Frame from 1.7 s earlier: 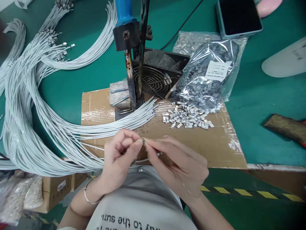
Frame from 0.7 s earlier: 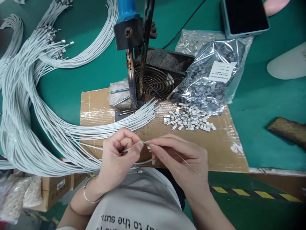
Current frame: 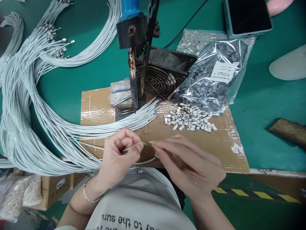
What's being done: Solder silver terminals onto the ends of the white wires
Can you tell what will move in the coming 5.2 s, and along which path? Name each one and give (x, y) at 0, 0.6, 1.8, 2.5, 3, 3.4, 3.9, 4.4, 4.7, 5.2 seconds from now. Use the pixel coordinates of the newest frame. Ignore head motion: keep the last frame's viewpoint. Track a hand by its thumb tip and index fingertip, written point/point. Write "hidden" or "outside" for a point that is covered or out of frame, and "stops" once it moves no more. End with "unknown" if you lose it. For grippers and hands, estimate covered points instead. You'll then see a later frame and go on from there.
white wire: (126, 149) (127, 149) (125, 142) (127, 142) (126, 139) (121, 132) (121, 126) (121, 122) stops
silver terminal: (153, 145) (155, 144) (146, 135) (146, 138) (147, 134) (137, 125) (138, 116) (138, 112) stops
thin solder wire: (191, 178) (188, 160) (182, 151) (184, 153) (177, 147) (167, 142) (170, 142) (170, 137) stops
left hand: (143, 143)/(138, 148) (143, 143)/(138, 147) (139, 137)/(137, 140) (141, 137)/(139, 141) (139, 133)/(138, 136) (133, 125)/(131, 128) (134, 118)/(131, 121) (134, 114)/(132, 117) stops
right hand: (156, 144)/(147, 145) (157, 140)/(153, 142) (148, 132)/(147, 136) (146, 135)/(146, 137) (159, 133)/(148, 121) (162, 128)/(159, 133) (146, 123)/(149, 128) (146, 118)/(149, 124) stops

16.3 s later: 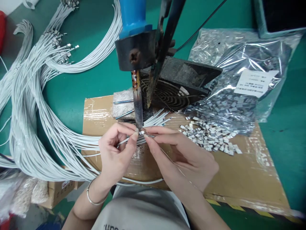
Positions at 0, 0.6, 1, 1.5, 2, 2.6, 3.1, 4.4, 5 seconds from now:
white wire: (123, 142) (127, 155) (126, 168) (124, 180) (132, 180) (129, 191) hidden hidden hidden
silver terminal: (142, 132) (148, 149) (149, 164) (148, 178) (158, 177) hidden hidden hidden hidden
thin solder wire: (175, 164) (182, 171) (185, 187) (193, 209) (292, 186) (256, 192) (267, 202) (206, 197) (198, 203)
white wire: hidden hidden hidden hidden hidden (114, 151) (137, 159) (132, 176) (131, 178)
left hand: (138, 131)/(137, 139) (143, 146)/(141, 153) (142, 162)/(141, 167) (140, 177)/(139, 183) (132, 182)/(136, 179) (113, 159)/(110, 151) (133, 159)/(140, 160) (153, 173)/(147, 175) (150, 173)/(146, 178)
right hand: (149, 138)/(148, 143) (153, 140)/(155, 153) (149, 151)/(162, 174) (153, 166)/(157, 189) outside/(243, 158) (261, 162)/(203, 150) (265, 164)/(207, 152) (159, 169)/(162, 171) (154, 173)/(150, 177)

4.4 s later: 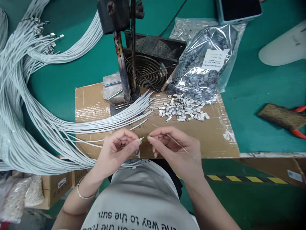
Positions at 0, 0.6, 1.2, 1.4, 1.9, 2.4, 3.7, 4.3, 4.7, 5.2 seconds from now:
thin solder wire: (182, 148) (176, 151) (180, 149) (177, 149) (175, 152) (176, 148) (168, 156) (176, 145) (176, 149) (176, 139)
white wire: (125, 146) (124, 146) (125, 151) (123, 149) (124, 148) (126, 147) (122, 146) (123, 144) (125, 144) (122, 140)
silver terminal: hidden hidden hidden hidden hidden hidden hidden (142, 140) (142, 138) (144, 130)
left hand: (142, 139)/(138, 145) (139, 138)/(137, 146) (138, 141)/(139, 152) (136, 140)/(137, 149) (138, 144)/(135, 150) (141, 146)/(135, 152) (135, 135)/(133, 143) (136, 135)/(134, 139) (139, 137)/(136, 140) (134, 134)/(133, 138)
right hand: (147, 137)/(150, 138) (143, 139)/(139, 141) (158, 137)/(147, 138) (149, 138)/(143, 139) (143, 142)/(139, 142) (140, 147)/(141, 151) (140, 138)/(135, 140) (140, 137)/(138, 135) (142, 134)/(138, 139) (145, 128)/(144, 130)

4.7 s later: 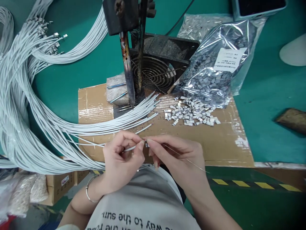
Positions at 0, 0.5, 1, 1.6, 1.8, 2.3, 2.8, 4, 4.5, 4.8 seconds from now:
thin solder wire: (185, 158) (185, 147) (180, 146) (173, 138) (176, 143) (171, 139) (171, 134) stops
white wire: (129, 149) (126, 145) (125, 140) (123, 135) (120, 132) (118, 124) (119, 120) stops
silver terminal: (147, 144) (149, 136) (144, 134) (142, 127) (139, 123) (136, 114) (136, 108) stops
left hand: (144, 142)/(140, 146) (138, 139)/(137, 143) (140, 136)/(139, 139) (136, 131)/(134, 133) (133, 126)/(132, 129) (132, 119)/(129, 120) (132, 113)/(129, 115) stops
right hand: (147, 140)/(143, 144) (150, 133)/(150, 136) (147, 132)/(142, 131) (162, 125)/(148, 115) (163, 123)/(160, 133) (146, 123)/(151, 128) (146, 117)/(151, 123) (147, 116)/(151, 125) (145, 119)/(150, 125) (146, 117)/(150, 123)

